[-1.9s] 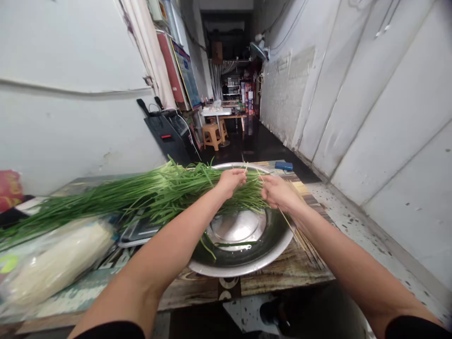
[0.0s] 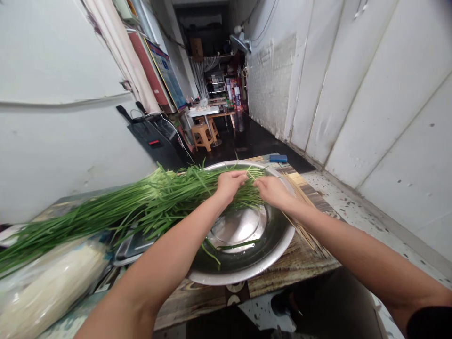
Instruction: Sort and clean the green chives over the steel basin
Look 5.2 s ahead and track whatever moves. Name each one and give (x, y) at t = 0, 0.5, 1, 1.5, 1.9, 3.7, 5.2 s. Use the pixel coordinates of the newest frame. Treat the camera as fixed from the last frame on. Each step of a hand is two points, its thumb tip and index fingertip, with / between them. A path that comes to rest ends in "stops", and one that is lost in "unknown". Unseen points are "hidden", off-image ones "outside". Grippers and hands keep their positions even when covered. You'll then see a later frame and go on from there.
small bunch of green chives: (246, 192) (249, 195) (256, 192) (252, 193) (249, 193) stops
left hand: (248, 176)/(248, 172) (257, 183)/(260, 179) (254, 182)/(250, 183) (246, 171)/(248, 171) (247, 168)/(248, 166) stops
right hand: (258, 183)/(253, 188) (262, 181)/(256, 188) (265, 179)/(262, 183) (264, 179)/(257, 185) (261, 181)/(255, 187) stops

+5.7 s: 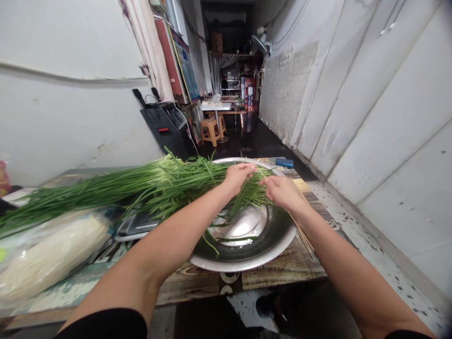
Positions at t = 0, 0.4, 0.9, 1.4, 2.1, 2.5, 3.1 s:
thin bamboo skewer: (295, 221) (293, 221) (288, 210) (291, 217) (296, 220) (304, 224) (303, 223)
small bunch of green chives: (251, 193) (252, 192) (259, 193) (263, 191) (256, 193) stops
left hand: (256, 167)/(257, 166) (257, 167)/(257, 166) (264, 174)/(268, 169) (264, 185)/(259, 185) (256, 173)/(256, 170) (258, 171)/(259, 171) (258, 170)/(259, 171)
right hand: (267, 181)/(260, 186) (266, 181)/(260, 187) (272, 174)/(268, 182) (277, 181)/(277, 178) (274, 184)/(270, 185) (273, 186)/(276, 196) (273, 186)/(277, 196)

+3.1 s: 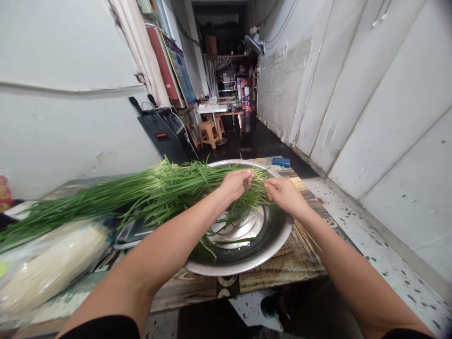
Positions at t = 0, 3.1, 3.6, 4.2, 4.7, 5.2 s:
thin bamboo skewer: (298, 222) (290, 214) (291, 216) (294, 224) stops
right hand: (267, 186)/(271, 197) (279, 174)/(272, 177) (274, 180)/(269, 181) (267, 186)/(263, 191) (267, 186)/(266, 193) (267, 186)/(268, 195)

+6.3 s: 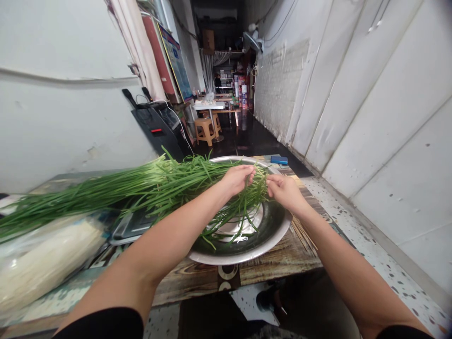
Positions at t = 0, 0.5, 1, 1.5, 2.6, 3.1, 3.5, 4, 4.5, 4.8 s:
left hand: (254, 169)/(255, 168) (254, 168)/(256, 168) (254, 168)/(256, 167) (256, 169)/(258, 168) (258, 187)/(257, 190) (249, 167)/(250, 162) (254, 169)/(255, 168) stops
right hand: (267, 182)/(270, 192) (268, 182)/(270, 192) (268, 182)/(271, 193) (268, 181)/(270, 191) (272, 176)/(273, 180) (267, 181)/(271, 190) stops

